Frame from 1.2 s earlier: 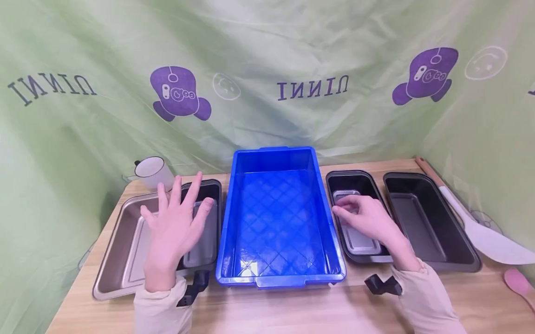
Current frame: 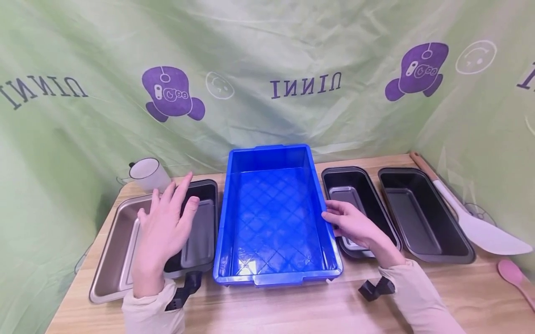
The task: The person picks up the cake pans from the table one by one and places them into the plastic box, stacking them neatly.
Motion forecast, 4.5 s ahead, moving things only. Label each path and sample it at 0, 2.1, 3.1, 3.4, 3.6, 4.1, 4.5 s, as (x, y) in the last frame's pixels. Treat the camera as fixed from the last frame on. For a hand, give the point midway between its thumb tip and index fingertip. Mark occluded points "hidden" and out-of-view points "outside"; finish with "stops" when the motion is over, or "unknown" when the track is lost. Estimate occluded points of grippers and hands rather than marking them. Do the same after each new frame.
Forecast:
gold loaf pan: (128, 247) (128, 247) (128, 246) (128, 246) (128, 246) (115, 242) (113, 232)

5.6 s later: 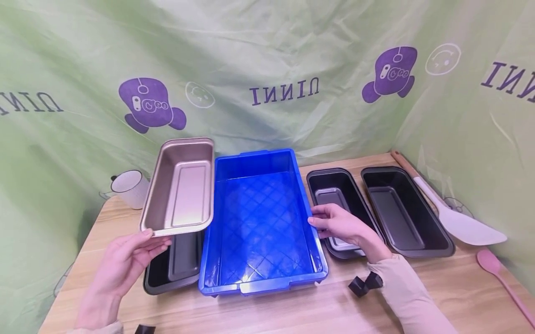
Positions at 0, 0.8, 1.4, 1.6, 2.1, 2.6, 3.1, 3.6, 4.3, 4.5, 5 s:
gold loaf pan: (181, 186) (243, 191) (253, 197) (255, 197) (260, 203) stops
left hand: (154, 234) (218, 218) (235, 225) (240, 229) (248, 241) (249, 249) (250, 255) (242, 233) (175, 228) (164, 234) (138, 252)

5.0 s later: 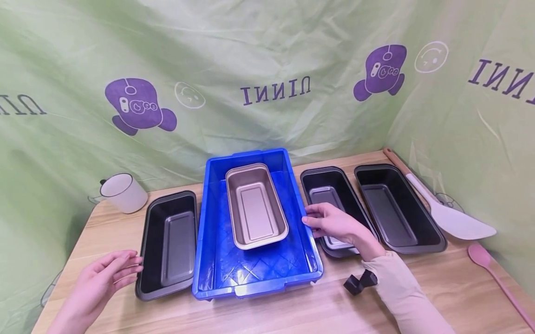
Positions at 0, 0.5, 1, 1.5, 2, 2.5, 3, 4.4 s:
black loaf pan: (169, 244) (169, 244) (169, 244) (169, 244) (168, 244) (168, 244) (166, 244) (166, 198)
left hand: (129, 258) (119, 278) (131, 289) (140, 299) (142, 299) (144, 301) (138, 300) (143, 253)

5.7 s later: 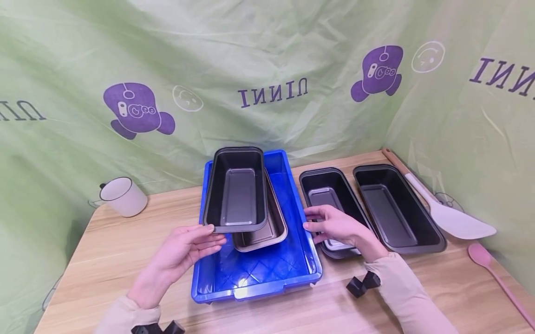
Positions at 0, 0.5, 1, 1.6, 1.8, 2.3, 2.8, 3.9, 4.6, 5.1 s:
black loaf pan: (237, 189) (248, 198) (251, 201) (254, 205) stops
left hand: (214, 231) (228, 235) (234, 237) (239, 250) (240, 253) (239, 249) (200, 197) (205, 221) (205, 226) (205, 227)

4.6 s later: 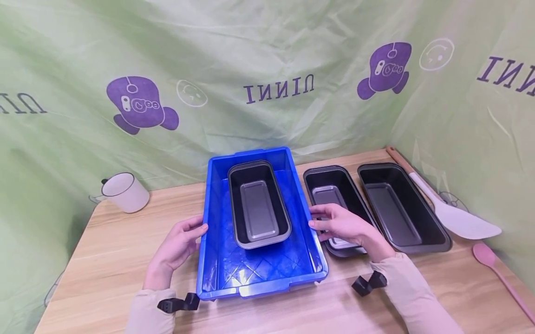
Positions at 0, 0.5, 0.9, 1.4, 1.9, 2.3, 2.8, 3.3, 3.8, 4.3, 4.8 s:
right hand: (309, 218) (341, 206) (377, 212) (381, 222) (380, 226) (380, 233) (374, 245) (368, 254) (366, 251) (369, 249) (371, 247)

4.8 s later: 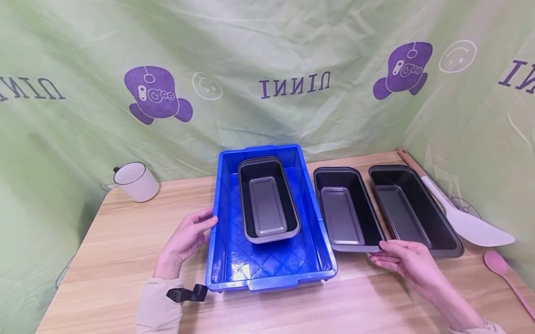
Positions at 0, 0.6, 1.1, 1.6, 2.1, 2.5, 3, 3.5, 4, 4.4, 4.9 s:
black loaf pan: (348, 210) (355, 202) (364, 172) (339, 154) (314, 146) (300, 156) (281, 175) (270, 185) (266, 194) (265, 199) (264, 201)
right hand: (381, 248) (391, 241) (401, 216) (377, 196) (352, 185) (337, 188) (311, 201) (302, 209) (294, 224) (295, 237) (294, 243)

